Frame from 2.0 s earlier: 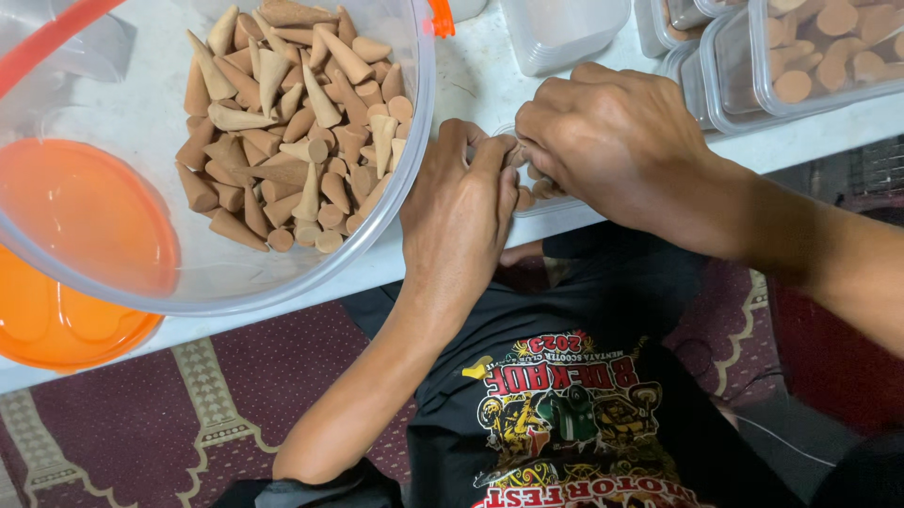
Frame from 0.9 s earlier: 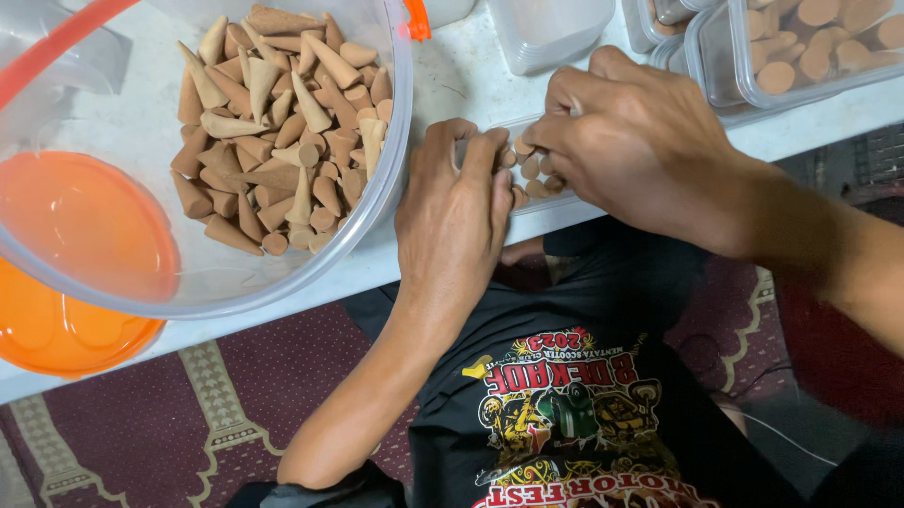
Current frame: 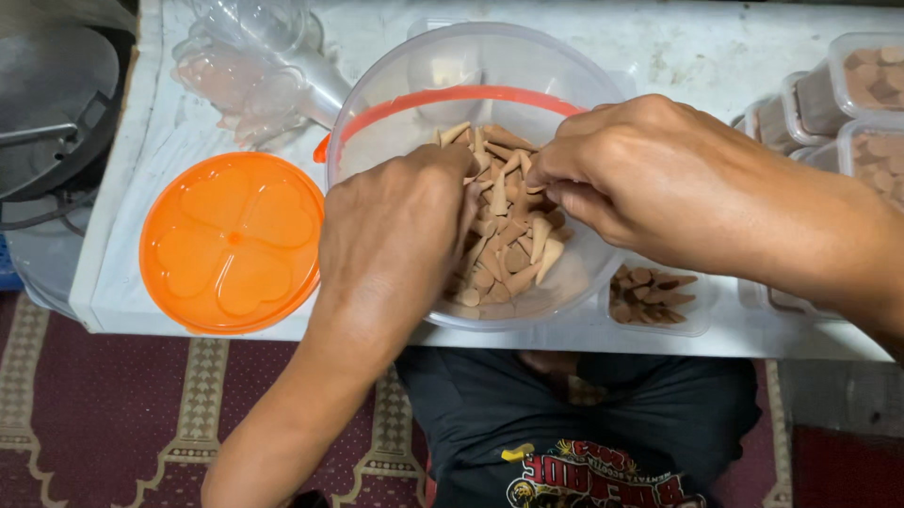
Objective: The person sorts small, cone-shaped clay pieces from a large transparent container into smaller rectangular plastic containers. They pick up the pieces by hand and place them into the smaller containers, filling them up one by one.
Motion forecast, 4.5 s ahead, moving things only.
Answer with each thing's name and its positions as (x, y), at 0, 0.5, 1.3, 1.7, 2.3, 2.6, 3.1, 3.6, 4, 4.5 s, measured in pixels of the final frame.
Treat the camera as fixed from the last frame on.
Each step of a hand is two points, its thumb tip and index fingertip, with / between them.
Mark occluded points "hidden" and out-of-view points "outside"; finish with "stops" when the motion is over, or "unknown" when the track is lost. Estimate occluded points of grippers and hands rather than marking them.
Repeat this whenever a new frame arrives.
brown clay cone: hidden hidden hidden hidden hidden hidden hidden (682, 176) (725, 278) (714, 267)
left hand: (459, 188)/(444, 199) (484, 230)/(491, 214) (510, 275)/(515, 279) (494, 283)/(508, 256) (491, 269)/(490, 243) (466, 237)/(478, 228) (454, 230)/(471, 213) (549, 221)/(559, 211) (745, 357)/(752, 345) (668, 309)/(690, 273)
right hand: (561, 190)/(580, 208) (592, 185)/(582, 199) (615, 263)/(616, 278) (599, 278)/(596, 283) (590, 277)/(593, 291) (588, 273)/(593, 297) (592, 281)/(592, 289) (714, 222)/(680, 184) (730, 291)/(733, 281) (718, 269)/(725, 273)

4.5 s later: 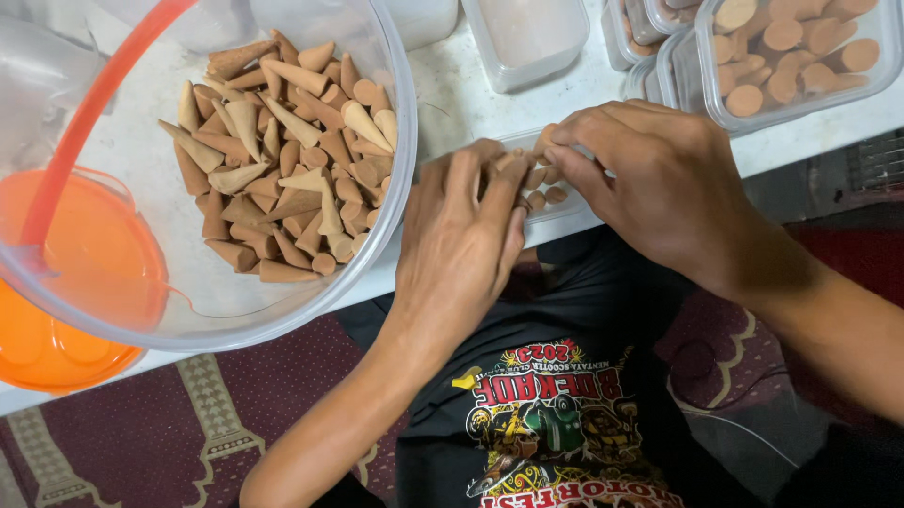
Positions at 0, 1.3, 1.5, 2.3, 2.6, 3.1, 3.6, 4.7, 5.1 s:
brown clay cone: hidden hidden hidden hidden hidden hidden hidden (622, 165) (596, 141)
left hand: (511, 212)/(518, 159) (510, 197)/(512, 143) (515, 206)/(518, 138) (100, 159)/(115, 152) (136, 178)/(153, 167) (180, 215)/(180, 176) (147, 146)/(142, 162) (607, 189)/(615, 149) (531, 163)/(540, 128)
right hand: (550, 143)/(562, 143) (539, 157)/(543, 159) (543, 163)/(540, 147) (199, 120)/(204, 141) (288, 123)/(274, 135) (299, 150)/(316, 159) (203, 122)/(225, 154) (639, 167)/(623, 131) (613, 147)/(625, 114)

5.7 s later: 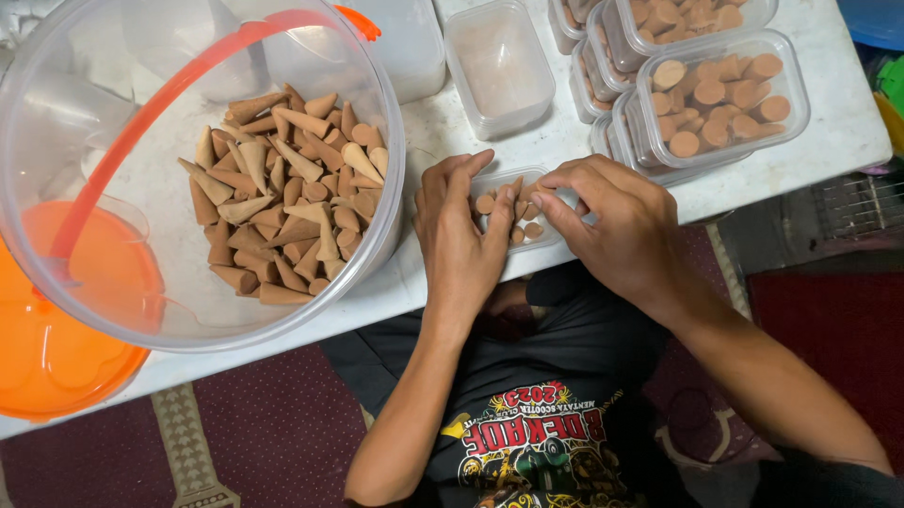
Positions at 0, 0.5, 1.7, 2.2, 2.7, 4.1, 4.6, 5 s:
small clear rectangular container with clay cones: (513, 212) (513, 212) (509, 214) (507, 213) (501, 213) (498, 213) stops
left hand: (506, 193)/(488, 154) (506, 194)/(490, 156) (529, 252)/(464, 170) (524, 255)/(458, 167) (507, 260)/(436, 171) (516, 251)/(496, 194) (498, 269)/(476, 203) (492, 277)/(469, 225)
right hand: (538, 188)/(543, 186) (529, 196)/(524, 195) (556, 206)/(537, 187) (548, 215)/(548, 172) (542, 213)/(529, 177) (532, 220)/(516, 177) (534, 226)/(518, 187) (532, 236)/(517, 196)

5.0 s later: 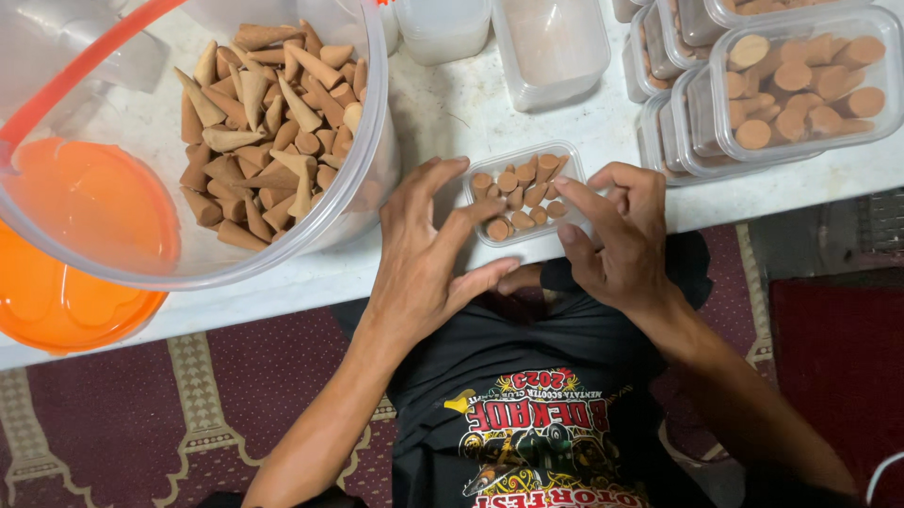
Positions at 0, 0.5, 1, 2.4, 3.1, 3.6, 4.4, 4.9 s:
left hand: (518, 263)/(501, 206) (506, 253)/(493, 218) (505, 223)/(490, 185) (488, 244)/(479, 217) (507, 250)/(495, 213) (491, 245)/(482, 232) (487, 247)/(475, 194) (486, 244)/(476, 204)
right hand: (566, 224)/(555, 179) (524, 236)/(521, 213) (511, 214)/(502, 183) (501, 245)/(483, 236) (563, 203)/(543, 194) (509, 230)/(498, 231) (480, 232)/(488, 235) (487, 221)/(511, 248)

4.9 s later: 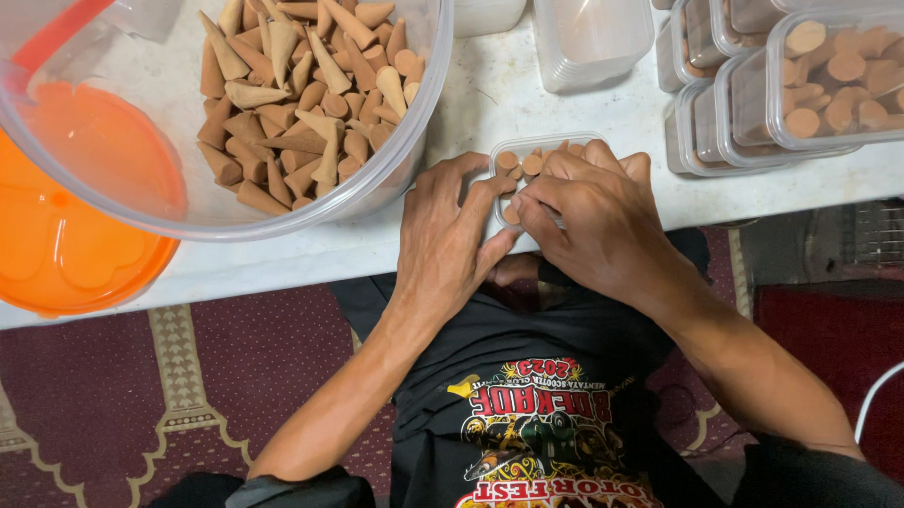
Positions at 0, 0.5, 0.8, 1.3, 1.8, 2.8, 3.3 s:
brown clay cone: hidden hidden hidden hidden hidden (512, 63) (551, 175)
left hand: (512, 223)/(508, 180) (514, 229)/(506, 171) (523, 254)/(509, 185) (72, 106)/(49, 26) (182, 88)/(218, 99) (393, 260)/(418, 209) (514, 236)/(507, 190)
right hand: (519, 197)/(540, 227) (525, 193)/(549, 228) (539, 180)/(555, 218) outside/(413, 3) (351, 46)/(340, 50) (521, 98)/(487, 35) (554, 190)/(554, 175)

